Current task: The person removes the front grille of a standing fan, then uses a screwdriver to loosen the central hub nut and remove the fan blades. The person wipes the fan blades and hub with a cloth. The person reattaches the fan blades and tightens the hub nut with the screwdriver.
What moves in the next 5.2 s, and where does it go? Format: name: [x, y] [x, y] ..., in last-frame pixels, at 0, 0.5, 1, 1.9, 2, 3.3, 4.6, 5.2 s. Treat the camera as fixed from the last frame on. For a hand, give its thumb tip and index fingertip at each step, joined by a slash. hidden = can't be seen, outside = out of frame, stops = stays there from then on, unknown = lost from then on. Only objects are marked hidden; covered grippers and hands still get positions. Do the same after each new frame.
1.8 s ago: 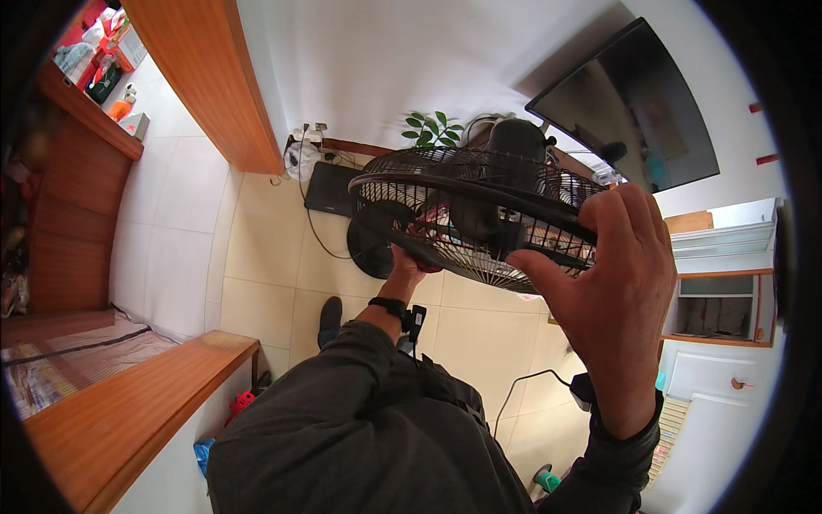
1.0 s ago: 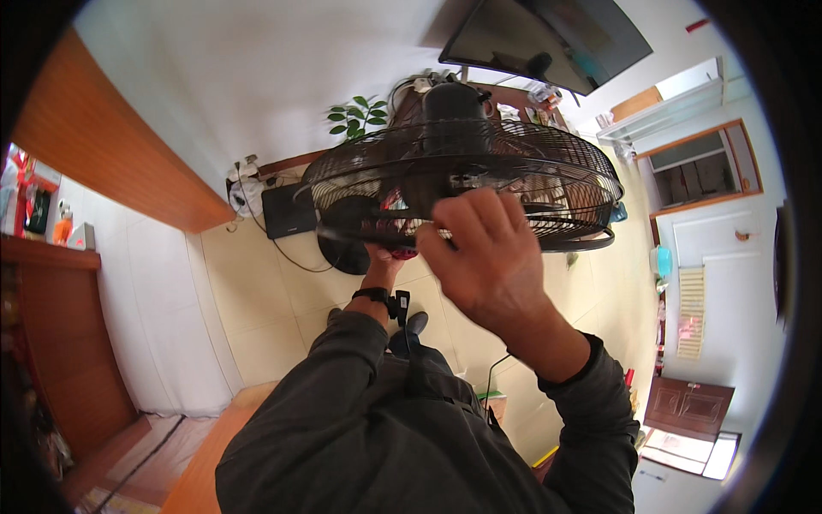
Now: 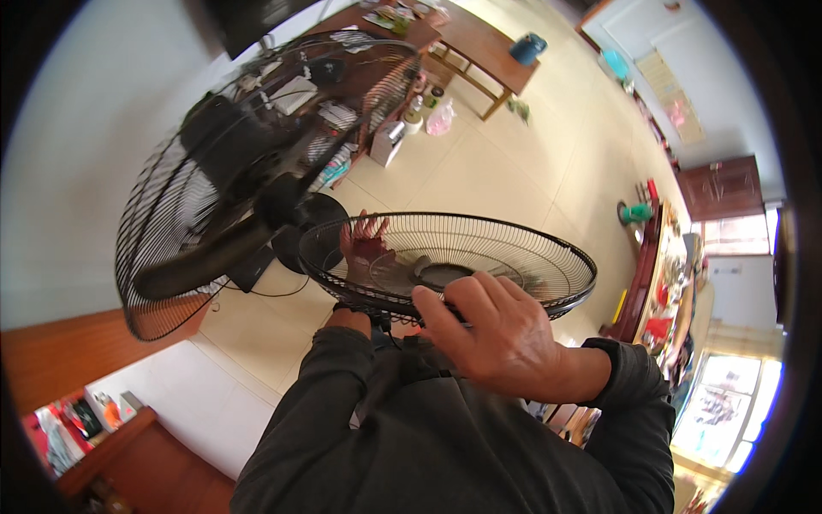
round black wire front fan grille: [446, 267] [530, 229] [570, 203] [618, 148] [619, 147] [605, 112] [585, 111] [566, 113]
dark red cloth: [369, 244] [424, 209] [467, 164] [565, 121] [567, 121] [590, 111] [572, 116] [551, 126]
left hand: [336, 225]/[362, 211] [416, 171]/[434, 187] [466, 134]/[476, 150] [577, 111]/[568, 128] [580, 114]/[572, 129] [590, 101]/[589, 103] [570, 107]/[566, 108] [550, 118]/[543, 117]
right hand: [444, 329]/[428, 292] [580, 268]/[588, 240] [598, 220]/[610, 201] [615, 161]/[622, 150] [615, 161]/[622, 150] [626, 151]/[617, 160] [591, 153]/[591, 155] [577, 149]/[577, 151]

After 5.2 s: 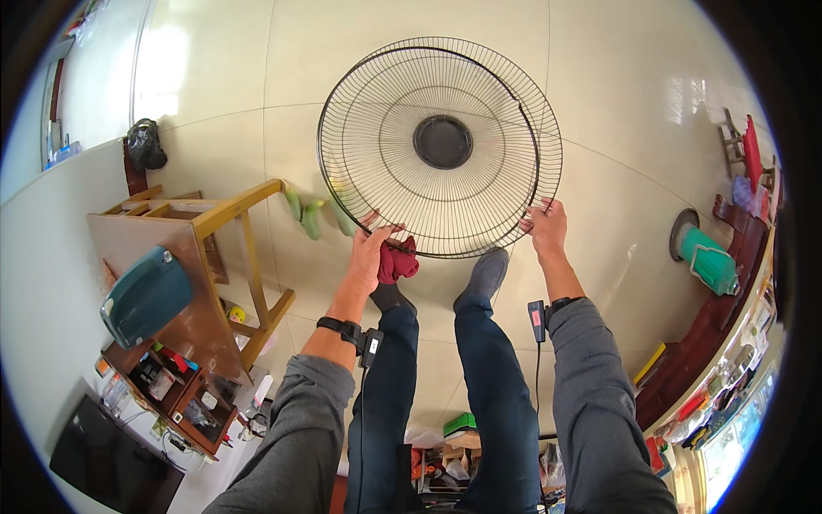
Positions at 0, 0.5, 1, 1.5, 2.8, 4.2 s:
round black wire front fan grille: [442, 144] [441, 154] [421, 153] stops
dark red cloth: [397, 261] [405, 258] [404, 280] [404, 386] outside outside
left hand: [387, 229]/[380, 210] [396, 238]/[387, 228] [397, 259]/[396, 254] [377, 354]/[396, 354] outside outside
right hand: [533, 207]/[539, 201] [516, 217]/[526, 211] [515, 227]/[530, 220] [397, 379]/[393, 360] outside outside

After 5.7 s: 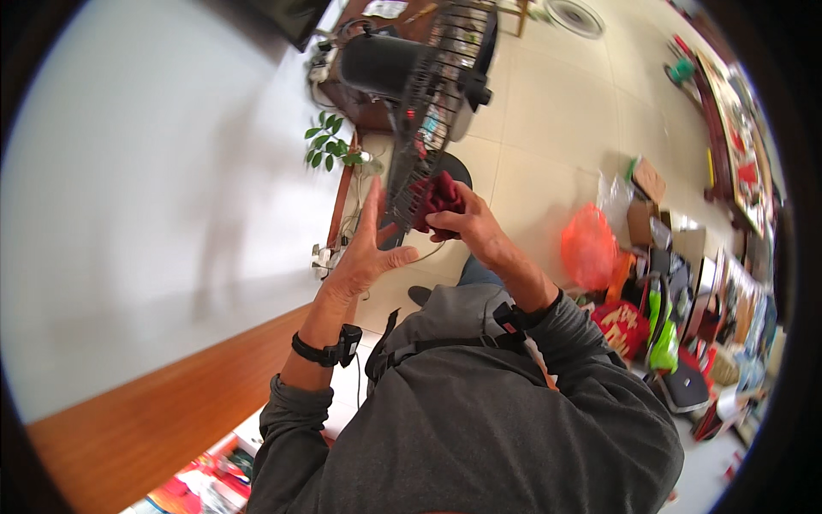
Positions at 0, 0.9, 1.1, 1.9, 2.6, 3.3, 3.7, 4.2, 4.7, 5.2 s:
dark red cloth: [437, 202] [405, 209] [416, 185] [455, 215] [456, 189] [476, 158] stops
left hand: [417, 254]/[374, 176] [409, 240]/[377, 169] [404, 236]/[366, 166] [397, 264]/[381, 235] [453, 162]/[445, 157] [456, 130]/[446, 125] [454, 131]/[446, 124] [453, 134]/[446, 129] [450, 137]/[442, 132] [451, 133]/[443, 125]
right hand: [430, 214]/[430, 194] [398, 215]/[406, 204] [410, 177]/[404, 175] [446, 225]/[449, 213] [489, 119]/[483, 133] [467, 104]/[482, 127] [481, 119]/[463, 116] [466, 119]/[484, 109] [462, 117]/[482, 116] [472, 92]/[467, 124]

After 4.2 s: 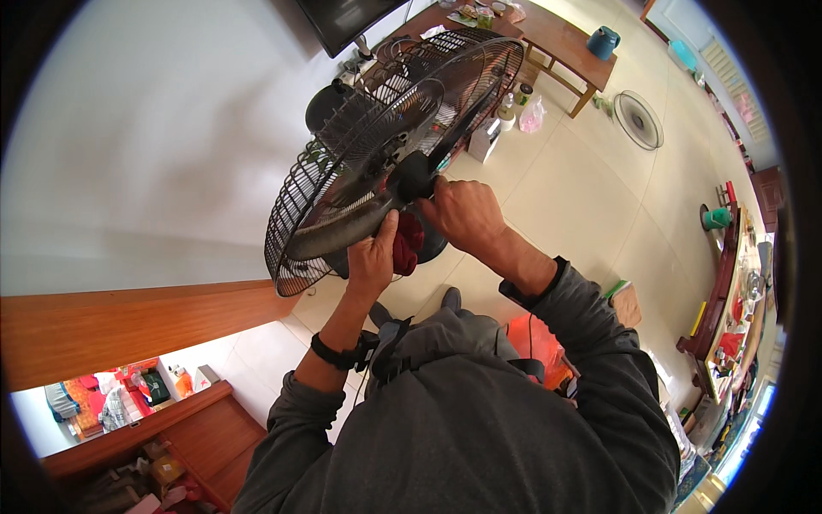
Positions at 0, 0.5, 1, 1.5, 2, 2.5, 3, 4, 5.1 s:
right hand: [418, 202]/[446, 197] [413, 200]/[440, 203] [435, 178]/[421, 205] [435, 189]/[429, 202] [436, 187]/[425, 201] [436, 184]/[420, 208] [436, 186]/[424, 208] [438, 185]/[422, 207] [448, 189]/[424, 200]

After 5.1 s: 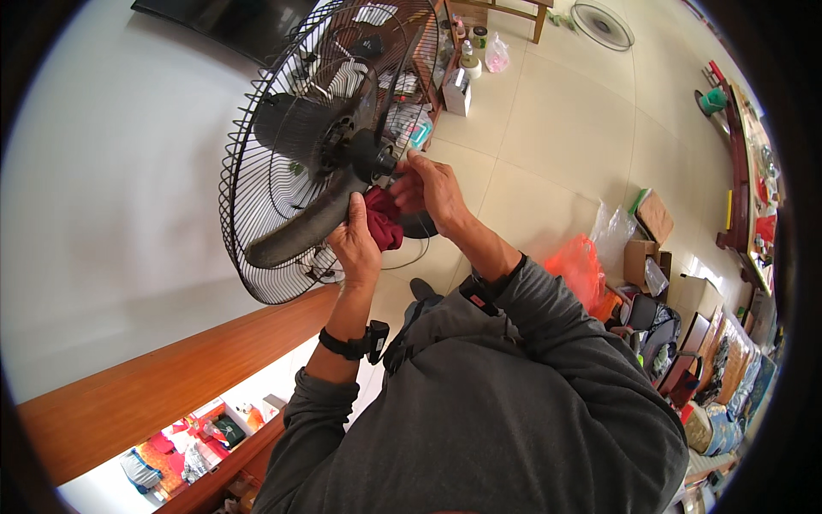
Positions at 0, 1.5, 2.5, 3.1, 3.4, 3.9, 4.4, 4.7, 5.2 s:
black plastic hub nut: [390, 166] [388, 165] [405, 159] [414, 158] [405, 157] [399, 153] [397, 151] [395, 155] [397, 143]
right hand: [411, 151]/[396, 171] [390, 159]/[391, 177] [417, 147]/[401, 157] [387, 175]/[389, 150] [380, 177]/[383, 142] [375, 172]/[381, 145] [375, 170]/[384, 145] [376, 172]/[382, 153] [383, 169]/[374, 135]

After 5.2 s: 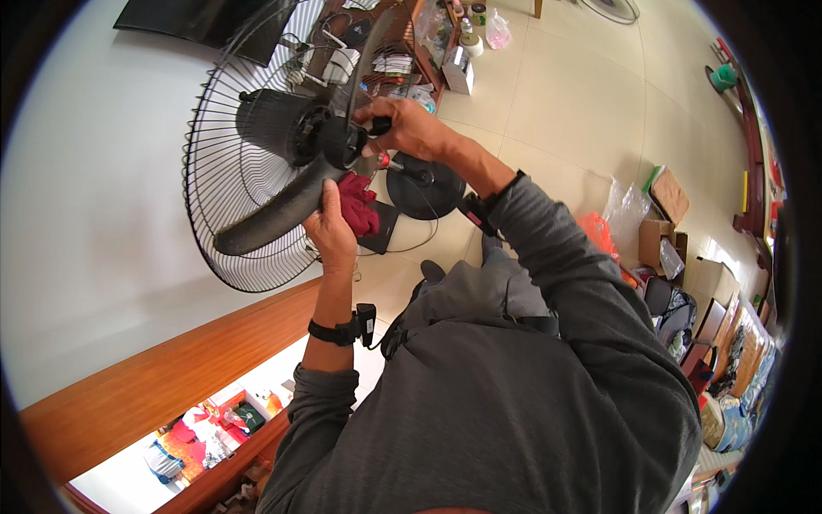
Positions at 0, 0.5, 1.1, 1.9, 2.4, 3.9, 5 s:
dark red cloth: [357, 206] [355, 199] [362, 193] [364, 195] [363, 195] [360, 200] [373, 198]
black plastic hub nut: [379, 126] [363, 126] [366, 133] [374, 132] [401, 160] [388, 144] hidden
black fan blade assembly: [340, 141] [333, 142] [332, 148] [336, 146] [340, 143] [339, 144] [356, 152]
left hand: [329, 182]/[325, 171] [335, 173]/[326, 164] [347, 170]/[329, 163] [350, 172]/[331, 161] [351, 169]/[343, 151] [346, 176]/[341, 154] [367, 175]/[339, 152]
right hand: [367, 154]/[356, 120] [352, 158]/[344, 135] [347, 161]/[338, 131] [351, 150]/[344, 126] [377, 153]/[377, 153] [363, 159]/[375, 142] [369, 174]/[345, 133]

